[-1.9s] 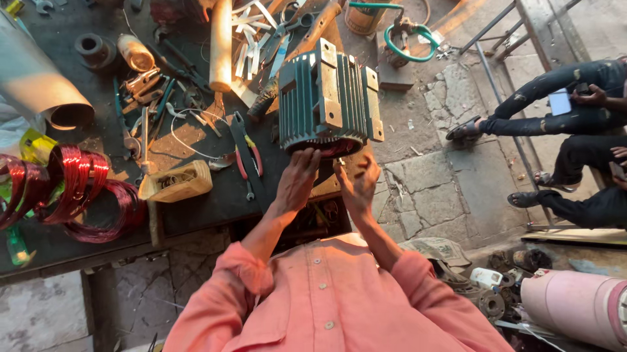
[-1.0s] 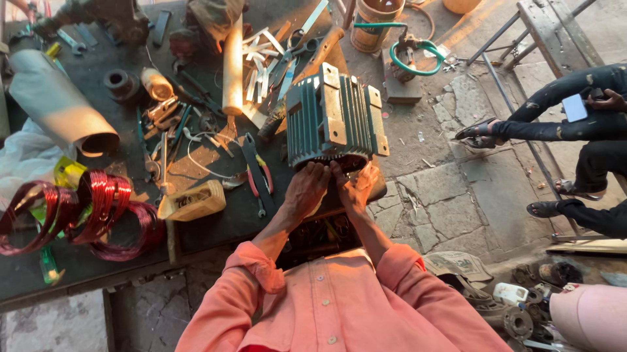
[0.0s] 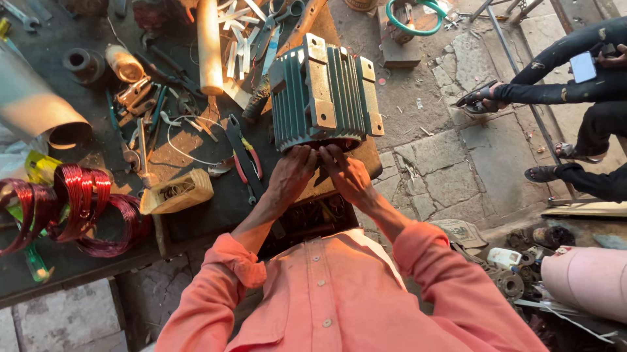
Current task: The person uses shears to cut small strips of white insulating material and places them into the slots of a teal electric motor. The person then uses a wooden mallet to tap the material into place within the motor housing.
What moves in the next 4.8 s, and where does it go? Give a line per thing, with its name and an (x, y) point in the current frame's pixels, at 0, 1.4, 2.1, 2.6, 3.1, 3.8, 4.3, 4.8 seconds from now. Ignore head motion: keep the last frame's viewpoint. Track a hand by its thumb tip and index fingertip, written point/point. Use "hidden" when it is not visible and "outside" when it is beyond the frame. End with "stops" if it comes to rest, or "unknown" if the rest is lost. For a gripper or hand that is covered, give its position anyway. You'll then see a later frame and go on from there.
left hand: (310, 165)/(313, 151) (316, 154)/(319, 144) (318, 154)/(321, 141) (310, 143)/(317, 154) (314, 150)/(313, 154) (320, 148)/(306, 167) (313, 176)/(312, 162) (309, 158)/(310, 152)
right hand: (331, 167)/(321, 148) (328, 155)/(321, 144) (328, 162)/(319, 147) (325, 141)/(328, 157) (325, 146)/(323, 157) (328, 148)/(338, 163) (322, 152)/(340, 154) (321, 150)/(334, 148)

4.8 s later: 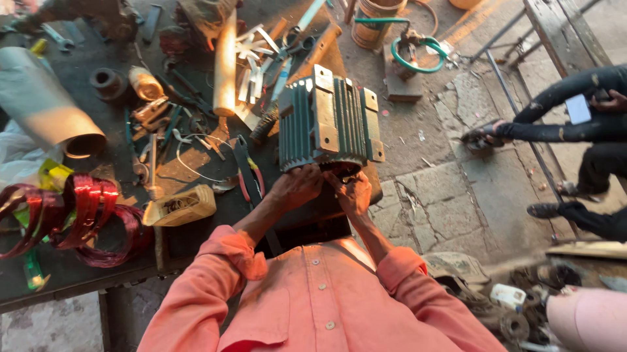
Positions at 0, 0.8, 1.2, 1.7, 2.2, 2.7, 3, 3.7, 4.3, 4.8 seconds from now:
left hand: (313, 180)/(315, 175) (311, 194)/(315, 174) (328, 176)/(328, 170) (327, 162)/(328, 169) (329, 181)/(333, 174) (326, 183)/(328, 168) (319, 199)/(320, 178) (311, 214)/(309, 191) (314, 211)/(315, 189) (251, 162)/(249, 155)
right hand: (325, 173)/(338, 172) (330, 168)/(338, 164) (330, 166)/(360, 155) (330, 157)/(342, 159) (331, 167)/(343, 161) (328, 163)/(341, 156) (337, 176)/(348, 163) (322, 190)/(316, 178) (324, 183)/(322, 176) (326, 192)/(326, 183)

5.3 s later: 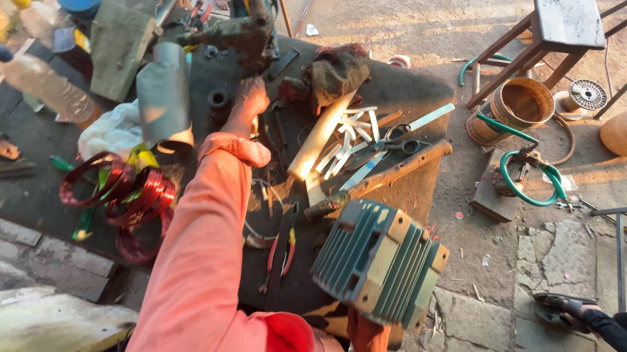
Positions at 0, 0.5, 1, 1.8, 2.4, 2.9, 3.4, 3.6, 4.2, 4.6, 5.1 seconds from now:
thin white string: hidden hidden hidden hidden hidden hidden (253, 241) (358, 263) (350, 303) (358, 335) (367, 349)
left hand: (267, 89)/(267, 80) (272, 98)/(271, 85) (283, 91)/(283, 84) (342, 138)/(344, 137) (348, 131)/(349, 127) (351, 118)/(344, 109) (267, 232)/(257, 228) outside/(331, 351) outside outside (348, 326)/(344, 325)

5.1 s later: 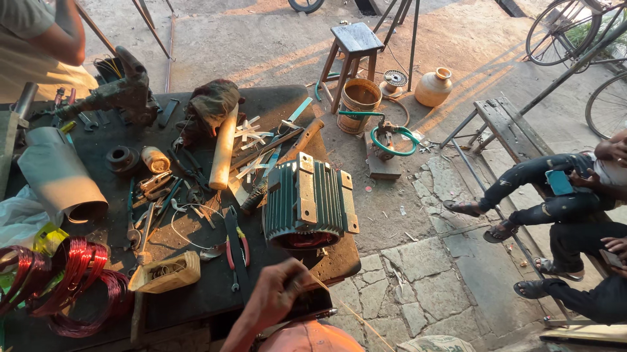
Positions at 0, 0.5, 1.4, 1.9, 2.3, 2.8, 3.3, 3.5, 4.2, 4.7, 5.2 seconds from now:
thin white string: (338, 300) (343, 290) (321, 288) (320, 283) (314, 266) (308, 254) hidden hidden hidden hidden hidden
left hand: (309, 278)/(307, 280) (346, 305)/(341, 300) (319, 287)/(318, 287) (315, 282)/(314, 286) (288, 263)/(294, 266) (290, 251)/(294, 248) (293, 236)/(305, 234) (292, 240)/(309, 236) (290, 238)/(308, 235) (293, 236)/(310, 231) (291, 243)/(310, 237)
right hand: (385, 329)/(380, 334) (352, 301)/(349, 280) (325, 294)/(322, 285) (323, 287)/(321, 281) (350, 260)/(349, 258) (316, 251)/(317, 241) (312, 247)/(309, 232) (312, 247)/(305, 234) (301, 244)/(304, 235) (303, 243)/(308, 233) (305, 253)/(308, 244)

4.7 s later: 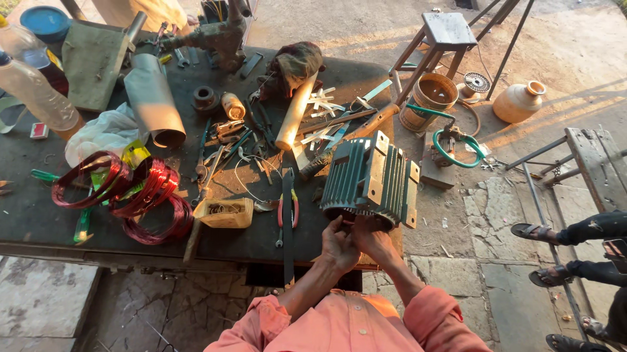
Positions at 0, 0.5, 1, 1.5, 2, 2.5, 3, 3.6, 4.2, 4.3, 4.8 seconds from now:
right hand: (348, 223)/(356, 215) (347, 233)/(352, 226) (349, 223)/(353, 222) (352, 223)/(355, 220) (333, 230)/(339, 227) (341, 226)/(343, 222) (363, 231)/(368, 234) (358, 232)/(360, 221) (349, 231)/(353, 221) (351, 231)/(358, 220) (350, 226)/(352, 221)

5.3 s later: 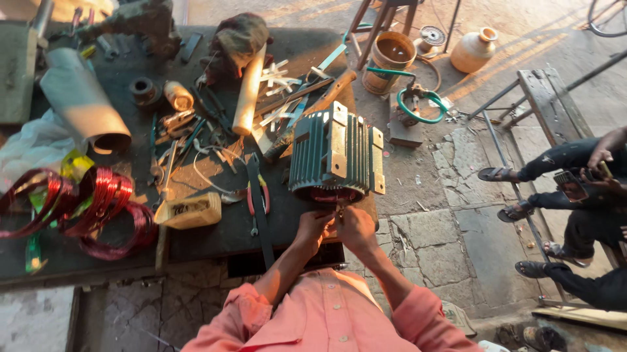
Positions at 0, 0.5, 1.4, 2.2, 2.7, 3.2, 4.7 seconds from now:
thin white string: (335, 211) (338, 209) (354, 216) (339, 207) (337, 204) (341, 206) (334, 202)
left hand: (338, 208)/(341, 208) (317, 225)/(314, 222) (302, 222)/(299, 222) (331, 209)/(330, 201) (327, 194)/(334, 207) (339, 212)/(342, 205) (333, 210)/(330, 195)
right hand: (333, 210)/(342, 204) (345, 213)/(335, 208) (374, 232)/(365, 236) (344, 207)/(346, 207) (342, 205)/(345, 202) (346, 196)/(348, 184) (335, 185)/(336, 182)

